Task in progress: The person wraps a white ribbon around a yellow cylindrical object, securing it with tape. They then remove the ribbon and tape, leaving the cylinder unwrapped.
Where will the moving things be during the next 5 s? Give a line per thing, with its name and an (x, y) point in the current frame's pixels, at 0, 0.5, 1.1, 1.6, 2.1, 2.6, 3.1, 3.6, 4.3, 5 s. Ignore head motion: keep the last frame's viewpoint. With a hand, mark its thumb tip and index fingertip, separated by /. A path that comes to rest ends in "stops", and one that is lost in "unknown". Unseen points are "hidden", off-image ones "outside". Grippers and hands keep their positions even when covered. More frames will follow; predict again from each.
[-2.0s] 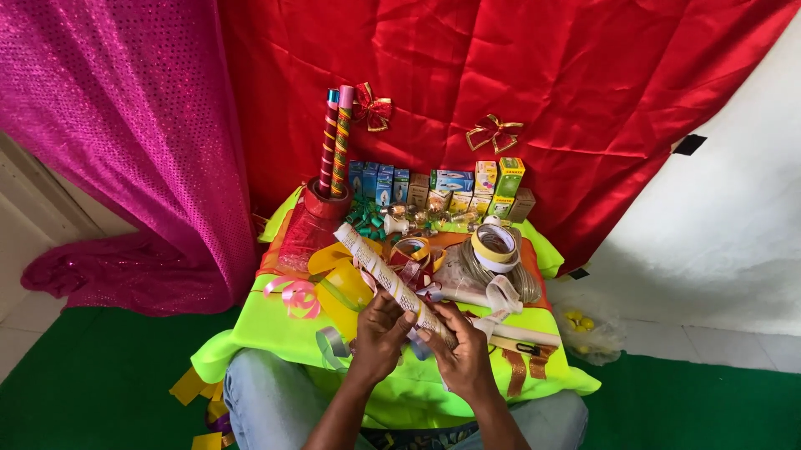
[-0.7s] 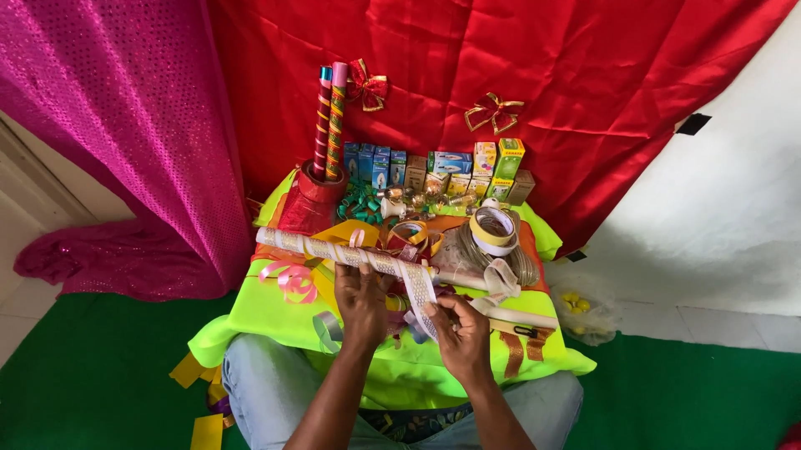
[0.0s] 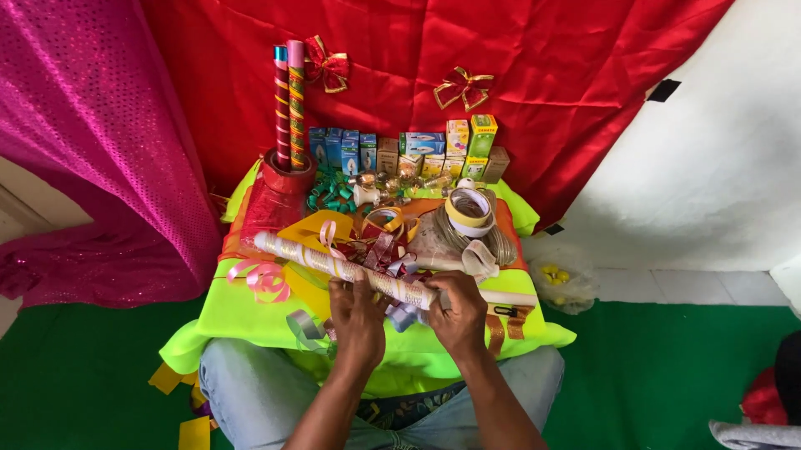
yellow cylinder: (345, 270) (354, 257) (365, 243) (326, 231) (337, 248) (341, 248) (359, 246) (351, 249) (333, 250) (317, 263)
white patterned ribbon: (376, 280) (375, 278) (371, 255) (330, 236) (345, 254) (346, 253) (366, 256) (363, 264) (349, 266) (339, 274)
left hand: (359, 276)/(361, 283) (359, 264)/(362, 263) (372, 253)/(371, 253) (341, 237)/(334, 243) (355, 259)/(353, 268) (366, 253)/(369, 267) (398, 288)/(374, 304) (390, 291)/(379, 279) (381, 276)/(334, 267) (382, 279)/(359, 298)
right hand: (427, 289)/(430, 282) (430, 280)/(427, 288) (421, 277)/(418, 284) (415, 312)/(420, 285) (406, 294)/(406, 293) (399, 305)/(402, 291) (413, 299)/(412, 284) (430, 289)/(427, 285) (424, 267)/(419, 260) (393, 313)/(399, 296)

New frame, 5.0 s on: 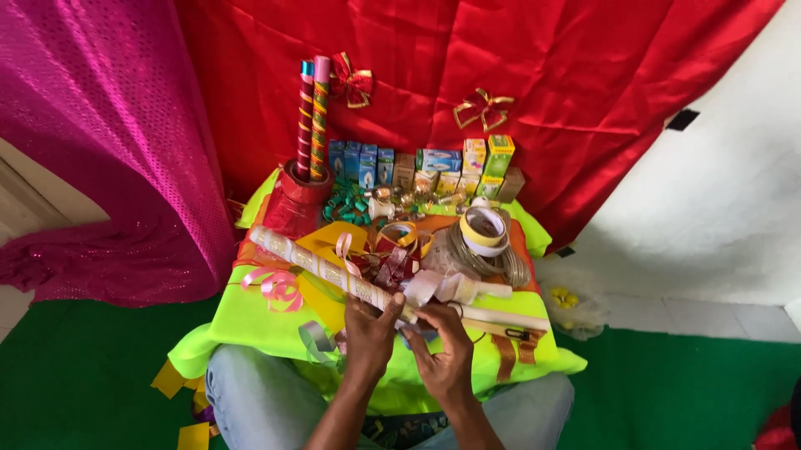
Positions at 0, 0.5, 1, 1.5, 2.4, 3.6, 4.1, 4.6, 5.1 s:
yellow cylinder: (334, 274) (351, 269) (354, 268) (346, 263) (338, 268) (340, 272) (349, 273) (353, 271) (372, 254)
white patterned ribbon: (355, 286) (366, 278) (369, 280) (361, 275) (360, 281) (362, 286) (364, 285) (366, 282) (381, 269)
left hand: (398, 294)/(373, 311) (406, 310)/(372, 331) (403, 308)/(389, 326) (401, 285)/(386, 286) (398, 295)/(393, 273) (407, 307)/(382, 271) (403, 311)/(388, 280) (404, 304)/(396, 289) (411, 301)/(395, 283)
right hand: (408, 329)/(415, 312) (425, 322)/(426, 308) (432, 309)/(435, 325) (417, 304)/(424, 330) (417, 323)/(422, 304) (416, 329)/(419, 312) (427, 318)/(429, 302) (429, 315)/(430, 309) (445, 286)/(450, 276)

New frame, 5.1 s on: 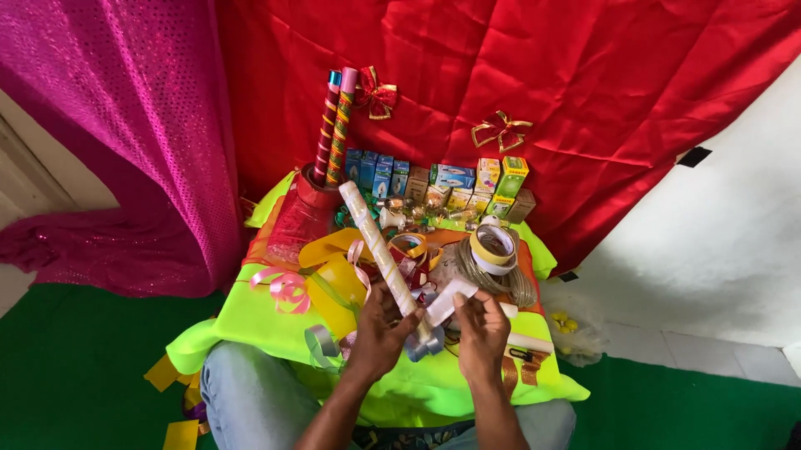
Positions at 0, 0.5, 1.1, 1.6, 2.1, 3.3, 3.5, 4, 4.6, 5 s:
yellow cylinder: (387, 262) (352, 264) (371, 271) (354, 282) (342, 285) (363, 259) (353, 266) (357, 271) (361, 273) (365, 276)
white patterned ribbon: (394, 278) (366, 278) (379, 282) (367, 291) (360, 292) (374, 272) (367, 276) (368, 281) stops
left hand: (422, 312)/(407, 293) (400, 298)/(379, 285) (409, 314)/(397, 297) (390, 298)/(382, 286) (374, 296)/(368, 272) (398, 294)/(394, 281) (389, 290)/(381, 276) (393, 301)/(392, 282) (398, 309)/(395, 287) (400, 310)/(398, 291)
right hand: (456, 300)/(461, 290) (445, 322)/(447, 310) (411, 342)/(419, 331) (419, 335)/(426, 321) (432, 323)/(435, 312) (436, 328)/(432, 318) (429, 337)/(429, 324) (425, 340)/(430, 322) (426, 346)/(434, 330) (428, 345)/(436, 334)

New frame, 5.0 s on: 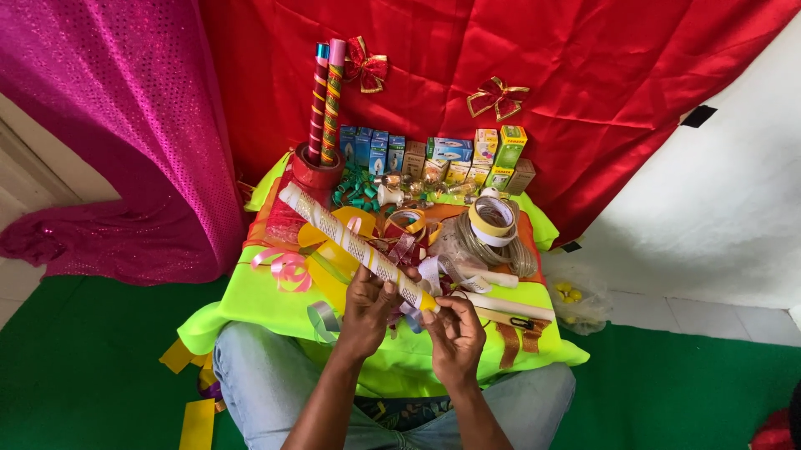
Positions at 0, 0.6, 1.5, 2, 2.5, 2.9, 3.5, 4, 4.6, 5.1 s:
yellow cylinder: (360, 250) (353, 255) (397, 227) (399, 237) (418, 251) (402, 270) (388, 283) (382, 274) stops
white patterned ribbon: (369, 256) (366, 262) (398, 230) (400, 239) (419, 257) (400, 267) (385, 282) (385, 276) (394, 276) (396, 276)
left hand: (396, 281)/(394, 264) (389, 280)/(380, 295) (420, 274)/(428, 262) (421, 280)/(427, 261) (398, 248)/(396, 214) (352, 237)/(360, 227) (321, 263)/(330, 241) (303, 276)/(307, 264) (309, 279)/(313, 263) (310, 282)/(311, 263)
right hand: (426, 315)/(434, 304) (426, 312)/(433, 291) (430, 302)/(430, 286) (427, 300)/(428, 283) (445, 303)/(455, 292) (440, 316)/(454, 304) (438, 314)/(450, 305) (436, 309)/(464, 276) (437, 303)/(471, 273) (435, 308)/(473, 275)

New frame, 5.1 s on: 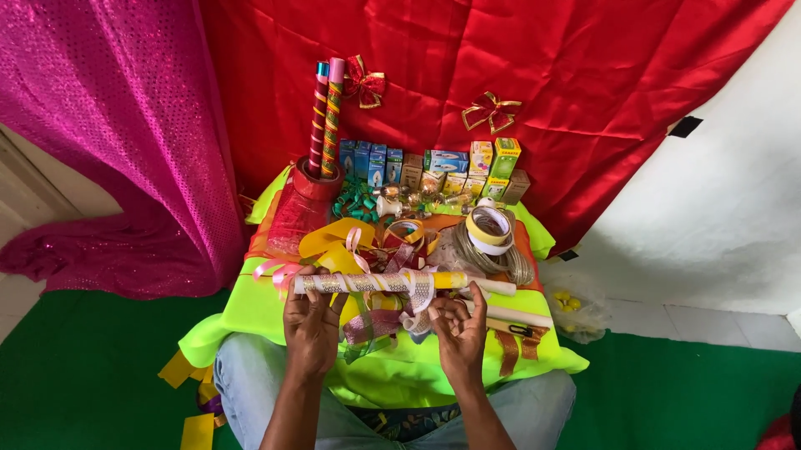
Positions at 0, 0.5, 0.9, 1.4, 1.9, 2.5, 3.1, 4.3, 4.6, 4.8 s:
yellow cylinder: (388, 283) (391, 287) (391, 286) (380, 291) (371, 284) (382, 278) (390, 292) (393, 300) stops
white patterned ribbon: (397, 284) (398, 288) (400, 287) (390, 292) (380, 288) (384, 279) (380, 288) stops
left hand: (313, 290)/(314, 272) (319, 294)/(319, 274) (321, 295)/(320, 274) (315, 291)/(311, 269) (305, 267)/(301, 242) (328, 244)/(329, 218) (388, 290)/(384, 281) (399, 299)/(388, 262) (400, 298)/(398, 298) (400, 301)/(388, 262)
right hand: (436, 315)/(472, 282) (433, 314)/(479, 283) (428, 315)/(479, 281) (449, 309)/(463, 288) (463, 302)/(450, 295) (453, 300)/(443, 289) (438, 319)/(435, 309) (422, 335)/(422, 316) (434, 329)/(414, 319) (418, 341)/(415, 322)

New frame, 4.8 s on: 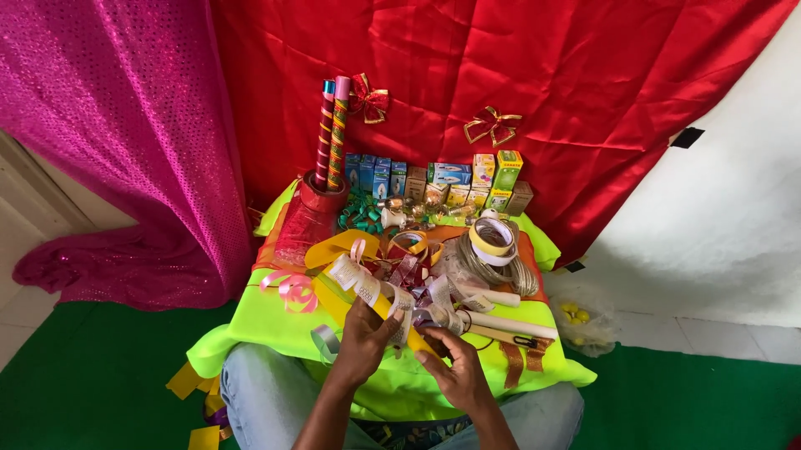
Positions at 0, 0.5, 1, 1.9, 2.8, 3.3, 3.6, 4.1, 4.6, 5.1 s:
yellow cylinder: (389, 314) (395, 315) (415, 303) (434, 312) (447, 303) (440, 297) (433, 296) (437, 298) (448, 293) (434, 307)
white patterned ribbon: (379, 294) (386, 296) (409, 300) (391, 265) (409, 272) (405, 275) (402, 275) (391, 283) (403, 289) (366, 287)
left hand: (401, 312)/(389, 274) (413, 314)/(414, 300) (407, 318)/(367, 274) (367, 232)/(369, 228) (416, 268)/(407, 272) (406, 273)/(400, 284) (400, 271)/(392, 286) (376, 262)/(392, 272) (403, 256)/(395, 229) (428, 294)/(417, 280)
right hand: (419, 352)/(417, 334) (430, 341)/(418, 348) (424, 343)/(432, 330) (455, 338)/(466, 320) (456, 336)/(472, 313) (455, 334)/(465, 308) (451, 339)/(453, 307) (459, 337)/(456, 311) (462, 338)/(471, 308) (447, 343)/(462, 314)

